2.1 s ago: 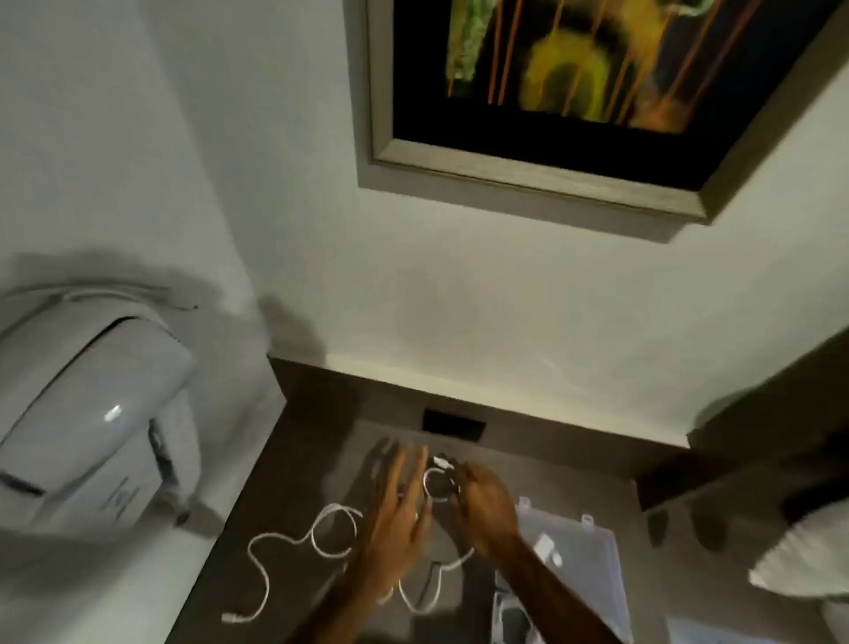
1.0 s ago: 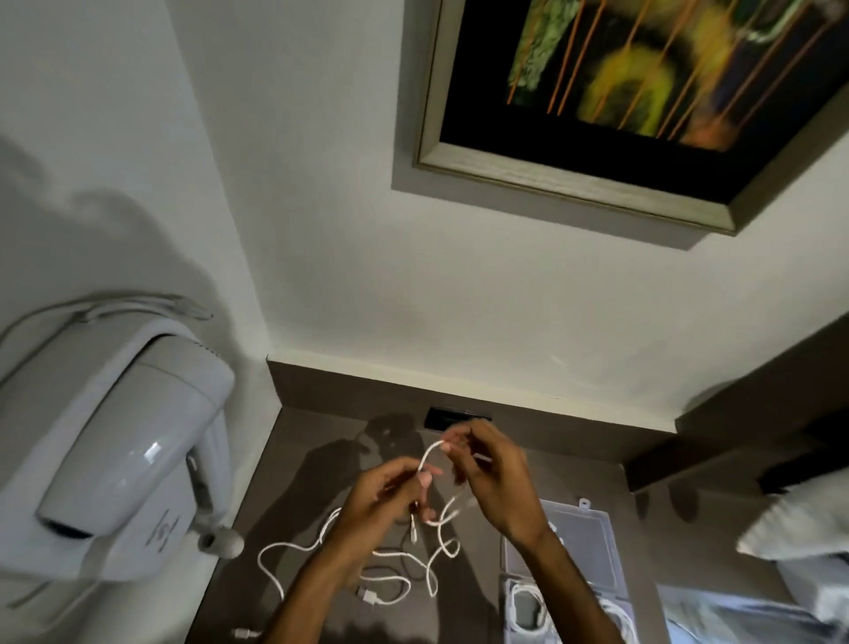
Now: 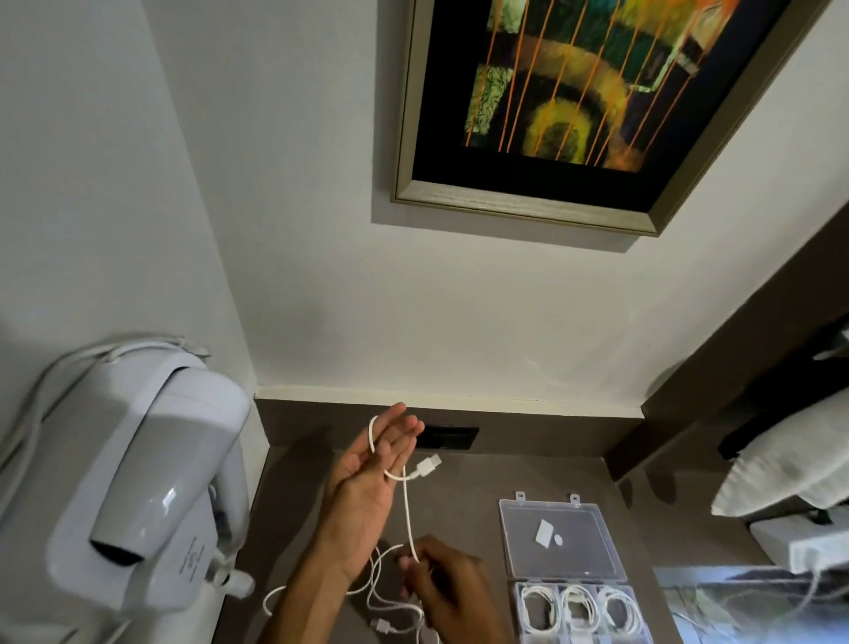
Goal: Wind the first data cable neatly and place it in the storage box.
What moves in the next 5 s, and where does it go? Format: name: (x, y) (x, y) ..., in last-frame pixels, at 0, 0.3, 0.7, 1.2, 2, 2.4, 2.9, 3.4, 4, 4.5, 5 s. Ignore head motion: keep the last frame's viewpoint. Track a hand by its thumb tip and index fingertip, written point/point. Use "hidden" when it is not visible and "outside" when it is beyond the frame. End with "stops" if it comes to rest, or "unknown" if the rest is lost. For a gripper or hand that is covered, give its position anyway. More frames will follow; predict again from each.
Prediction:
white data cable: (406, 505) (439, 494) (471, 506) (469, 498) (460, 478) (500, 510) (452, 476) (501, 501) (482, 489) (520, 519) (628, 543)
left hand: (392, 445)/(401, 413) (423, 467)/(445, 440) (444, 461)/(491, 484) (444, 484)/(488, 454) (443, 458)/(463, 449) (449, 447)/(519, 505) (436, 441)/(475, 458) (442, 440)/(515, 520) (426, 445)/(483, 445) (456, 465)/(509, 462) (526, 498)/(576, 504)
right hand: (407, 553)/(405, 563) (437, 506)/(434, 502) (475, 447)/(469, 446) (463, 504)/(460, 494) (461, 524)/(454, 511) (487, 455)/(481, 452) (441, 539)/(449, 526) (483, 466)/(473, 467) (471, 519)/(485, 528) (481, 537)/(478, 521) (538, 549)/(553, 525)

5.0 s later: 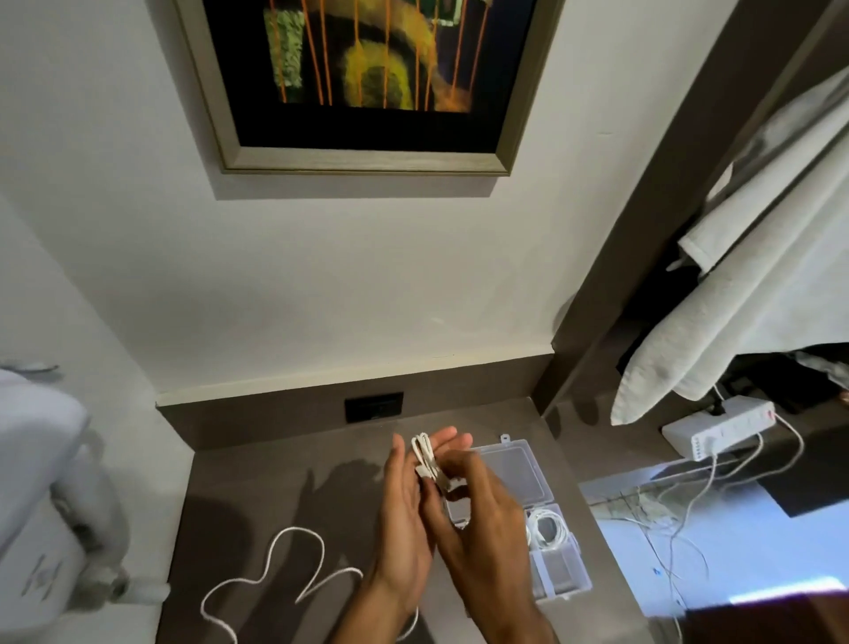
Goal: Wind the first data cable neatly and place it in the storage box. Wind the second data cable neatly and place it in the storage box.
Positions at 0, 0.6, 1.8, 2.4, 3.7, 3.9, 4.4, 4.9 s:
white data cable: (427, 459) (526, 461) (549, 510) (543, 518) (490, 572) (489, 571) (482, 568) (466, 584)
white data cable: (299, 551) (299, 551) (299, 551) (299, 551) (299, 551) (299, 551) (299, 551) (308, 570)
left hand: (404, 444)/(459, 440) (529, 474)/(552, 459) (562, 517)/(564, 512) (505, 517)/(506, 510) (490, 637)/(480, 594) (471, 628)/(467, 596) (465, 590)/(465, 583) (345, 588)/(344, 558)
right hand: (421, 488)/(432, 463) (518, 485)/(515, 462) (551, 523)/(534, 511) (545, 528)/(548, 533) (494, 572)/(487, 565) (493, 569)/(490, 563) (480, 565)/(476, 562) (397, 582)/(398, 574)

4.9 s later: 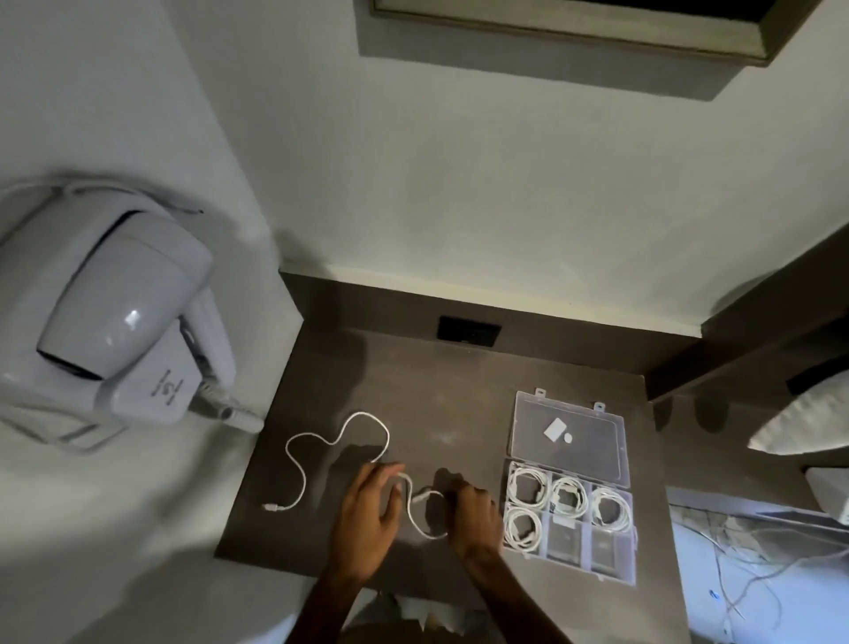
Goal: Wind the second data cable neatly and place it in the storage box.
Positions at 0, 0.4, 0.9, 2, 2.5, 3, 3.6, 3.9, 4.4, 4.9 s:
white data cable: (371, 454) (409, 467) (406, 440) (377, 376) (390, 349) (406, 390) (368, 349) (419, 382) (368, 350) (411, 364)
left hand: (398, 486)/(403, 461) (405, 425)/(421, 428) (383, 412)/(404, 407) (356, 359)/(369, 325) (297, 329)/(388, 310) (296, 360)/(440, 364) (293, 333)/(391, 318) (313, 325)/(432, 355) (302, 328)/(396, 339) (296, 319)/(420, 341)
right hand: (445, 498)/(447, 491) (412, 426)/(426, 398) (422, 402)/(418, 398) (383, 391)/(380, 383) (378, 395)/(372, 415) (440, 331)/(431, 333) (390, 388)/(400, 382) (438, 331)/(432, 330) (375, 408)/(386, 396) (412, 378)/(404, 403)

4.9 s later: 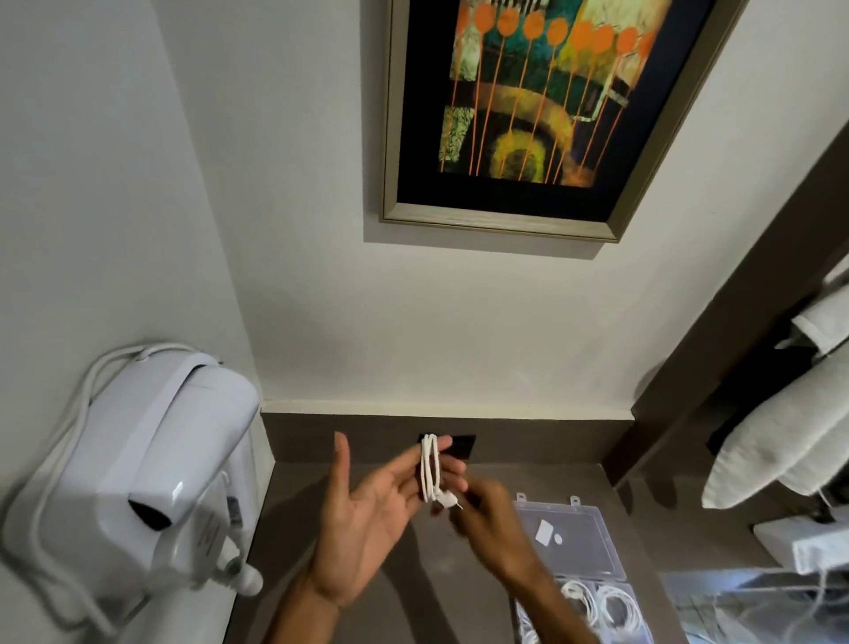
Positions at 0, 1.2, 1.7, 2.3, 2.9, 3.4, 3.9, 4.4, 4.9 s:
white data cable: (431, 471) (457, 496) (586, 485) (792, 474) (721, 547) (690, 588) (682, 583) (692, 582) (692, 552)
left hand: (362, 435)/(444, 446) (437, 486)/(463, 487) (501, 516)/(517, 520) (607, 528)/(612, 535) (598, 616)/(581, 596) outside/(586, 638) outside outside (537, 604)/(512, 606)
right hand: (434, 485)/(431, 511) (483, 467)/(445, 471) (509, 504)/(506, 485) (614, 532)/(602, 514) (626, 615)/(633, 600) outside outside/(596, 640) outside/(611, 639) (645, 585)/(639, 577)

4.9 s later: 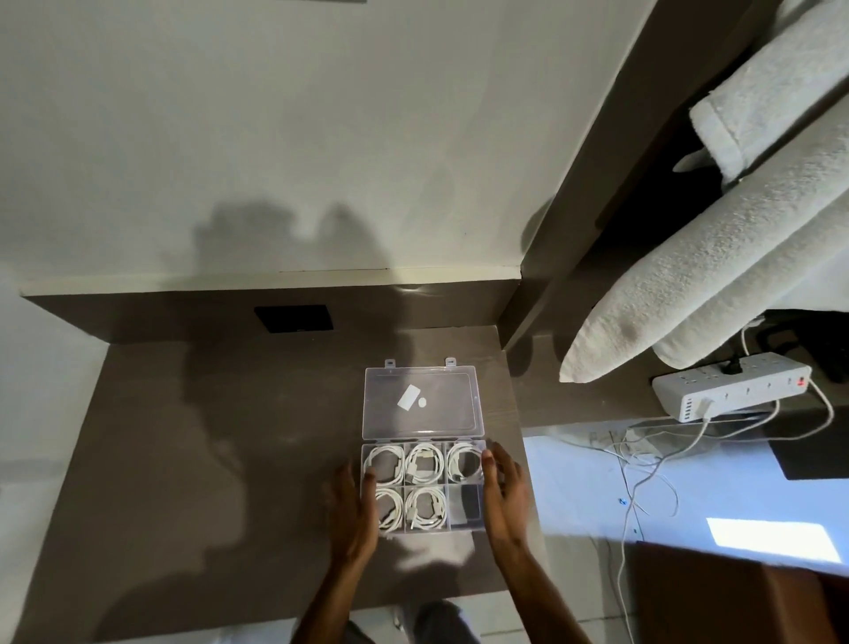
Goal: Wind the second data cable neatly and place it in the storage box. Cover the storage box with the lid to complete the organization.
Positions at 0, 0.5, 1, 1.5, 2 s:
clear plastic storage box with hinged lid: (423, 445) (427, 414) (428, 450) (431, 451) (443, 373)
left hand: (369, 476)/(355, 473) (347, 386)/(379, 393) (390, 455)/(351, 418) (407, 520)/(389, 455) (414, 412)/(399, 366)
right hand: (484, 455)/(488, 444) (508, 394)/(472, 398) (466, 462)/(491, 415) (473, 513)/(486, 449) (462, 409)/(483, 371)

